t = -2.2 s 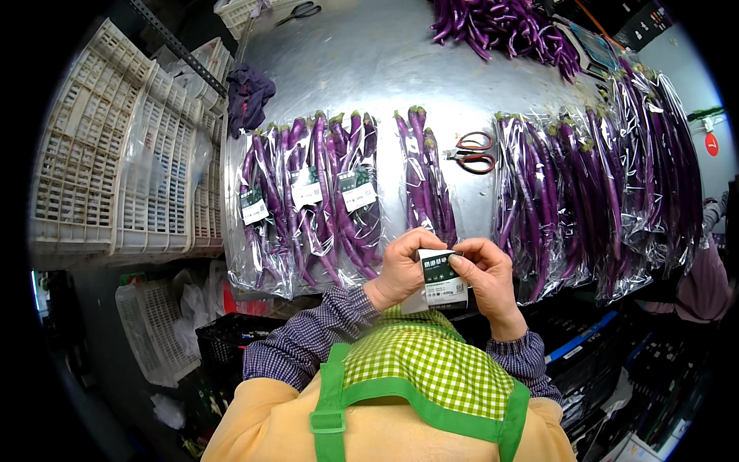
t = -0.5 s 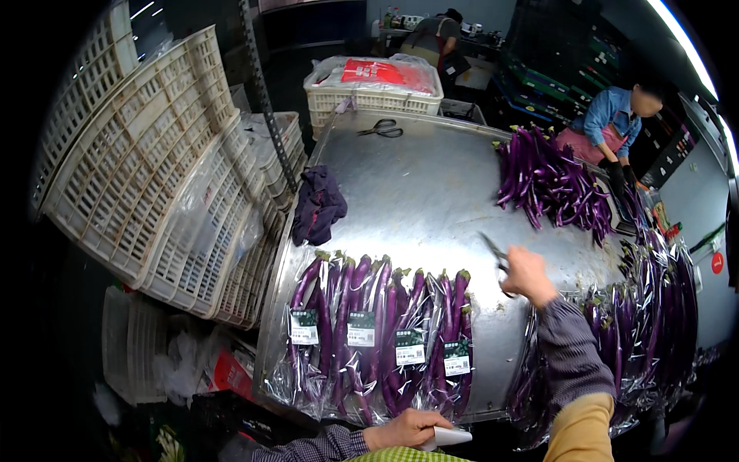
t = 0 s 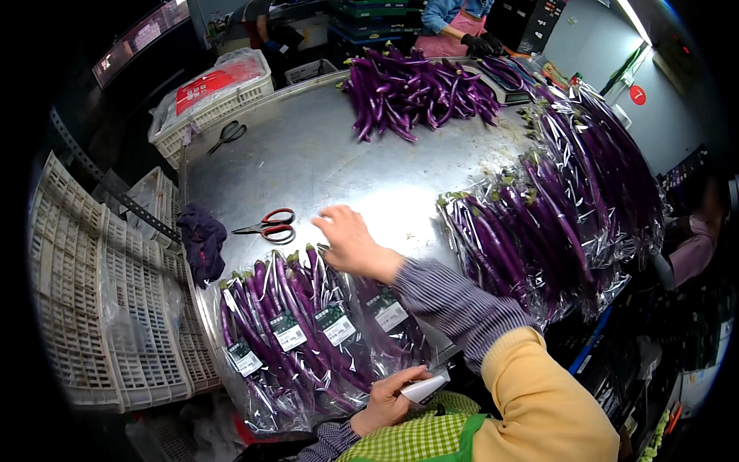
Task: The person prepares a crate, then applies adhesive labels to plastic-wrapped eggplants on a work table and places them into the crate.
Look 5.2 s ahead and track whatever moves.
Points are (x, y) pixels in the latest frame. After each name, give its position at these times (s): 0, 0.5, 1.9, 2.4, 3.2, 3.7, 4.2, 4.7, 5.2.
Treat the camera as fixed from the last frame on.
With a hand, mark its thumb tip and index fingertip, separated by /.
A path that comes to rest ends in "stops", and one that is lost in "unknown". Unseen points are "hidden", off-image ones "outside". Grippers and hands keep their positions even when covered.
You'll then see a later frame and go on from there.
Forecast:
strip of adhesive labels: (425, 387) (434, 355) (442, 374) (439, 385) (433, 384) (420, 393) (451, 433) (460, 426) (500, 409)
plastic-wrapped eggplant pack: (471, 248) (472, 257) (421, 308) (423, 309) (423, 309) (417, 301) (419, 292) (287, 313) (287, 313)
plastic-wrapped eggplant pack: hidden hidden (482, 276) (482, 276) (482, 276) (482, 276) (482, 276) (475, 257) (437, 288)
left hand: (412, 391)/(425, 374) (425, 330)/(427, 327) (449, 364)/(445, 357) (452, 376)/(444, 363) (434, 372)/(429, 369) (403, 409)/(398, 408) (457, 442)/(460, 426) (463, 429)/(468, 418) (496, 407)/(507, 397)
right hand: (333, 245)/(316, 221) (485, 284)/(499, 276) (450, 327)/(445, 316) (449, 377)/(440, 365) (444, 371)/(441, 365) (415, 303)/(423, 279) (418, 288)/(420, 291) (436, 281)/(465, 242) (441, 342)/(457, 309)

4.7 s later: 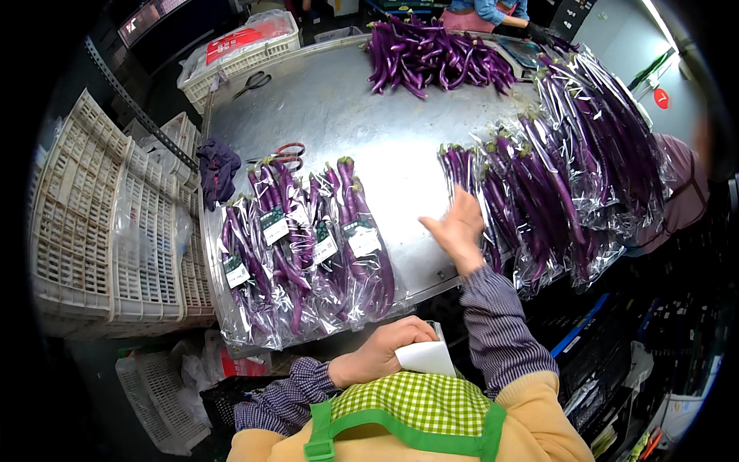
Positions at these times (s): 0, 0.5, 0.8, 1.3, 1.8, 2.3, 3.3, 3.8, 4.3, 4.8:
strip of adhesive labels: (425, 357) (469, 346) (442, 297) (443, 302) (439, 304) (428, 337) (444, 335) (460, 356) (473, 320) (467, 338)
plastic-wrapped eggplant pack: (465, 196) (427, 225) (430, 226) (430, 226) (430, 226) (430, 226) (419, 229) (338, 201) (336, 210) (336, 210)
plastic-wrapped eggplant pack: hidden hidden hidden hidden hidden hidden hidden hidden (625, 111) (600, 95)
left hand: (428, 361)/(434, 349) (466, 344)/(477, 333) (434, 281)/(431, 284) (427, 293)/(444, 279) (445, 296)/(438, 293) (416, 339)/(403, 334) (433, 344)/(430, 338) (463, 362)/(454, 356) (455, 324)/(482, 312) (463, 337)/(465, 332)
right hand: (427, 219)/(459, 185) (426, 283)/(447, 253) (457, 303)/(457, 276) (448, 303)/(453, 278) (449, 295)/(444, 287) (450, 241)/(447, 242) (418, 220)/(421, 223) (360, 188)/(362, 178) (619, 128)/(637, 124) (596, 118)/(613, 93)

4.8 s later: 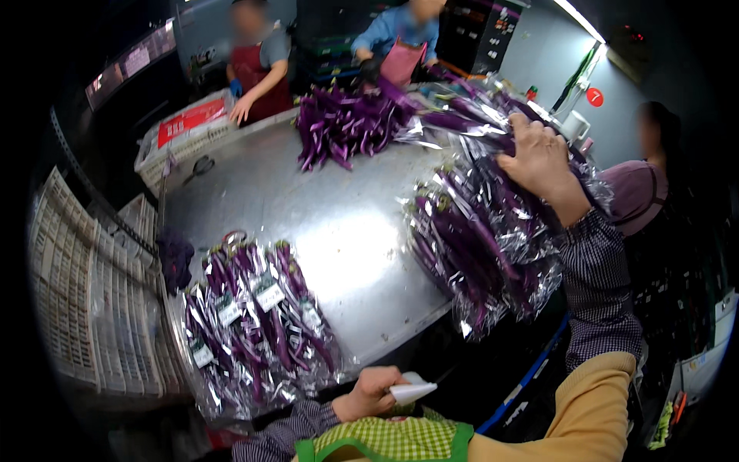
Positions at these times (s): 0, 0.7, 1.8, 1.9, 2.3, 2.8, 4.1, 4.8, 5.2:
strip of adhesive labels: (411, 392) (398, 366) (395, 388) (396, 386) (410, 405) (398, 384) (389, 362) (392, 374) (394, 390)
plastic-wrapped eggplant pack: (497, 133) (365, 293) (371, 298) (372, 296) (357, 285) (240, 324) stops
left hand: (408, 391)/(407, 387) (390, 360)/(395, 353) (384, 391)/(380, 387) (387, 390)/(378, 389) (408, 408)/(411, 401) (388, 385)/(387, 386) (390, 356)/(387, 357) (388, 394)/(369, 400) (372, 396)/(375, 383)
right hand: (504, 154)/(519, 122) (390, 309)/(390, 303) (369, 296)/(381, 269) (370, 299)/(400, 269) (345, 277)/(362, 281) (381, 235)/(396, 207) (399, 331)/(394, 322) (392, 315)/(389, 313) (390, 288)/(411, 250)

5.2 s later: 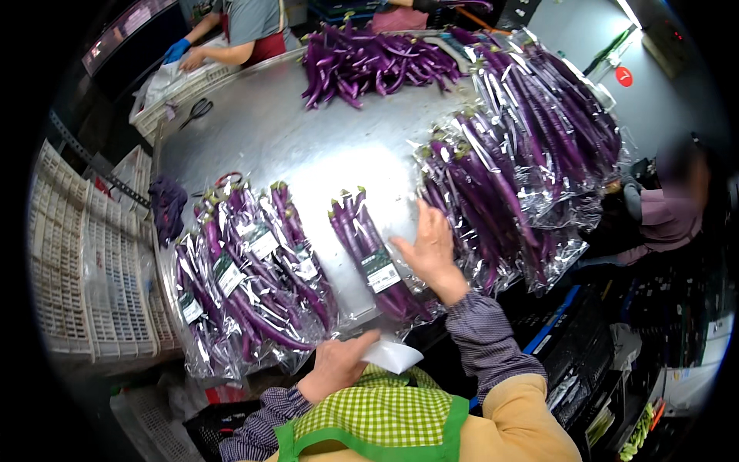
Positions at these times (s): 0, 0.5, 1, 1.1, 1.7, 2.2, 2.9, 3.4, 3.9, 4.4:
strip of adhesive labels: (391, 355) (432, 301) (420, 344) (438, 372) (425, 321) (420, 326) (408, 357) (444, 324) (481, 316) hidden
plastic-wrapped eggplant pack: (373, 260) (371, 257) (341, 262) (341, 262) (341, 262) (341, 262) (341, 262) (341, 262) (340, 262) (365, 249)
plastic-wrapped eggplant pack: hidden (542, 118) (520, 137) (458, 176) (390, 251) (390, 251) (390, 251) (390, 251) (390, 251) (390, 240)
left hand: (368, 359)/(372, 345) (423, 295)/(416, 291) (417, 347)/(408, 339) (433, 374)/(435, 362) (409, 313)/(408, 315) (423, 321)/(422, 312) (395, 367)/(393, 365) (441, 323)/(445, 310) (363, 272)/(323, 257) (370, 235)/(341, 251)
right hand: (397, 239)/(423, 199) (546, 151)/(574, 143) (532, 168)/(534, 163) (484, 222)/(492, 218) (440, 308)/(434, 293) (427, 320)/(425, 305) (396, 237)/(401, 229) (460, 340)/(438, 314) (477, 338)/(482, 330) (400, 241)/(408, 231)

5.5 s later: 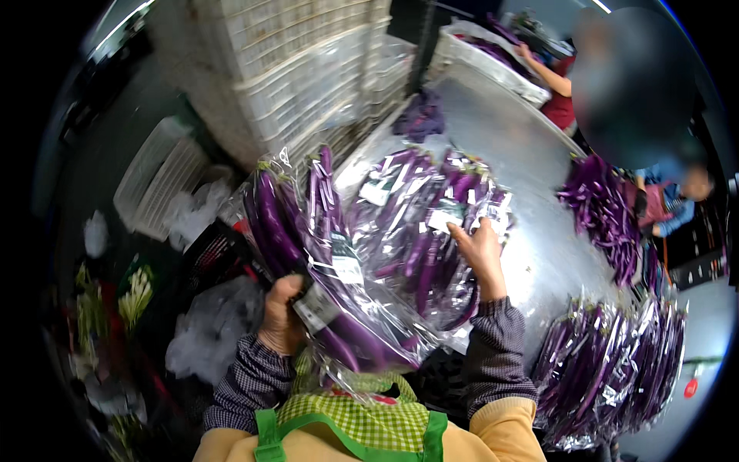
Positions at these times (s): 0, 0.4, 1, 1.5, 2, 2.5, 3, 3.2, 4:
plastic-wrapped eggplant pack: (499, 219) (499, 219) (499, 219) (499, 219) (499, 219) (499, 219) (499, 219) (498, 251) (506, 250)
plastic-wrapped eggplant pack: (473, 225) (476, 227) (399, 222) (189, 325) (212, 310) (209, 300) (207, 308) stops
plastic-wrapped eggplant pack: (445, 219) (445, 231) (372, 226) (191, 337) (228, 340) (214, 330) stops
plastic-wrapped eggplant pack: (341, 256) (195, 293) (212, 339) (233, 365) (224, 367) (224, 361) hidden hidden hidden
plastic-wrapped eggplant pack: (306, 289) (196, 307) (203, 345) (218, 368) (201, 366) (207, 359) hidden hidden hidden
left hand: (302, 274)/(325, 282) (197, 291)/(209, 283) (216, 348)/(224, 345) (258, 371)/(243, 364) (248, 379)/(235, 371) (233, 374)/(221, 373) (282, 292)/(289, 288) (435, 215)/(424, 209) (452, 206)/(459, 213)
right hand: (456, 229)/(482, 227) (471, 219)/(477, 233) (416, 225)/(420, 210) (198, 308)/(197, 297) (260, 343)/(262, 325) (234, 335)/(230, 326) (383, 270)/(392, 254) (480, 258)/(499, 268) (473, 264)/(483, 269)

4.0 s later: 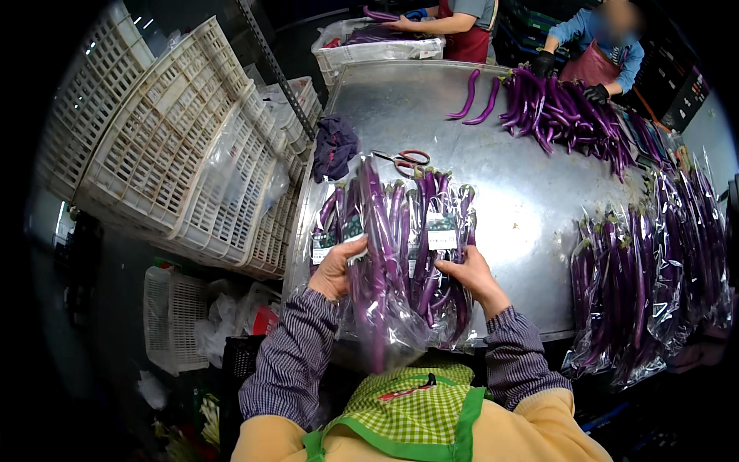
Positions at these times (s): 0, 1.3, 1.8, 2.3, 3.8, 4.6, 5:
plastic-wrapped eggplant pack: (445, 248) (490, 305) (248, 426) (236, 440) hidden hidden hidden
plastic-wrapped eggplant pack: (379, 254) (281, 423) (310, 441) (289, 447) hidden hidden hidden
plastic-wrapped eggplant pack: (327, 246) (327, 246) (327, 246) (327, 246) (334, 259) (301, 366) (284, 449)
plastic-wrapped eggplant pack: hidden (393, 250) (393, 250) (393, 250) (393, 250) (304, 315) (271, 435)
plastic-wrapped eggplant pack: hidden (332, 383) (332, 383) (332, 383) (470, 256) (315, 300) (251, 430)
left hand: (370, 239)/(384, 238) (264, 430)/(271, 422) (302, 440)/(313, 439) (322, 448)/(320, 441) (339, 244)/(347, 246) (307, 352)/(302, 337) (280, 444)/(280, 436)
right hand: (437, 266)/(454, 260) (499, 287)/(515, 262) (286, 388)/(277, 376) (257, 426)/(247, 413) (474, 260)/(473, 249) (358, 293)/(347, 263) (262, 428)/(256, 419)

